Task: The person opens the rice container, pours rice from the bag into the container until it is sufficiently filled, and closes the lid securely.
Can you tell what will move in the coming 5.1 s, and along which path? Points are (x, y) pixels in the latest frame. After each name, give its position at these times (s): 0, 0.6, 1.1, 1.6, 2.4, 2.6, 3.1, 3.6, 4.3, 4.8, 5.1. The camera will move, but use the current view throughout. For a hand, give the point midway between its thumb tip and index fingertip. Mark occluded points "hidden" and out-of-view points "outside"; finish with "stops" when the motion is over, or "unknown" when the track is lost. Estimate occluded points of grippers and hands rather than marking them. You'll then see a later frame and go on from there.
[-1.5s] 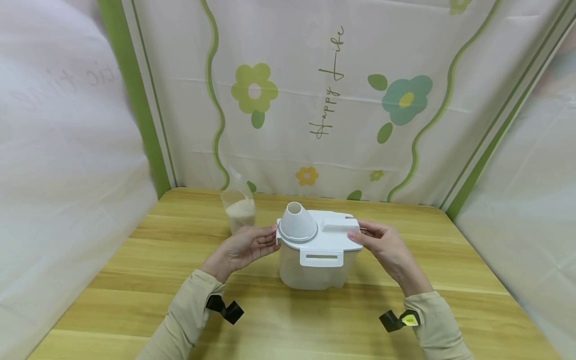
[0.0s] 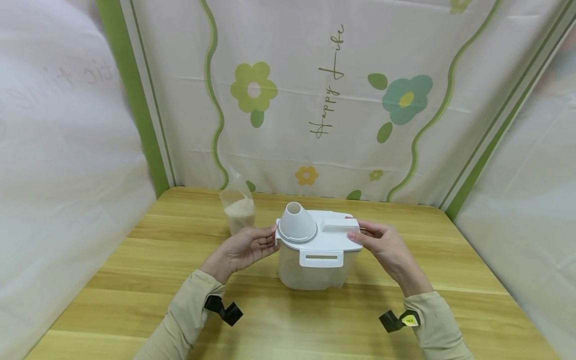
left hand: (277, 231) (277, 231) (277, 232) (277, 232) (276, 228) (275, 227) (273, 223) (276, 221) (293, 225) stops

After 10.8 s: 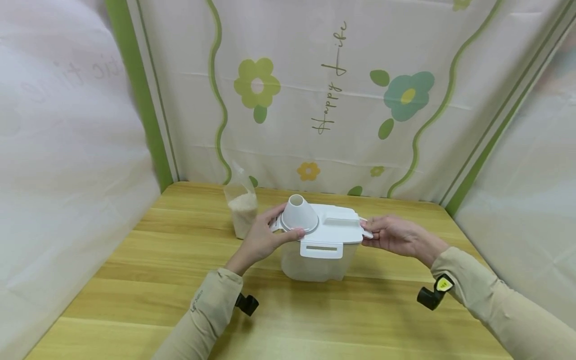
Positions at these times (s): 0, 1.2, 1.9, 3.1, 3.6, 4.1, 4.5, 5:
left hand: (299, 218) (299, 219) (292, 235) (291, 243) stops
right hand: (361, 228) (365, 226) (365, 226) (363, 227) (355, 210) (342, 214) (338, 216) (331, 216)

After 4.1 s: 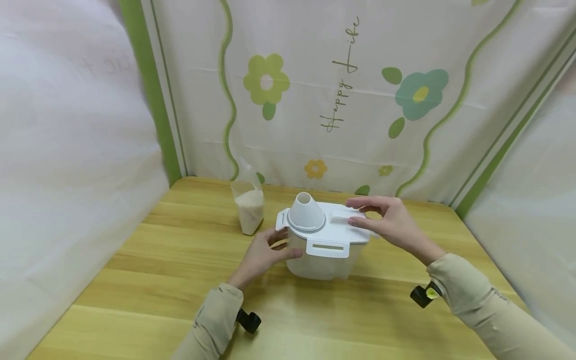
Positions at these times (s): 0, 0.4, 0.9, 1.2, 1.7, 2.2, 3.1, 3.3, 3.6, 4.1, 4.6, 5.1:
right hand: (350, 214) (346, 215) (339, 215) (338, 216) (338, 216) (338, 216) (339, 216) (339, 216) (339, 216) (339, 215) stops

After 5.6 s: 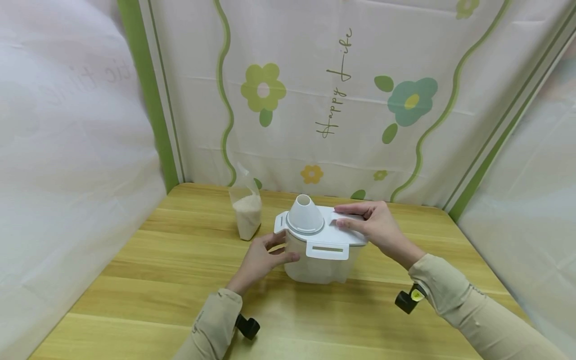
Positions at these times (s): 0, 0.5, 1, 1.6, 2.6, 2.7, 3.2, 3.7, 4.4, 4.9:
white container lid with cone-shaped cup: (326, 226) (332, 220) (341, 213) (356, 212) (372, 216) (375, 216) (394, 221) (406, 230) (404, 246) (406, 247)
right hand: (337, 217) (344, 212) (356, 205) (370, 202) (389, 211) (393, 212) (413, 218) (423, 230) (417, 246) (422, 247)

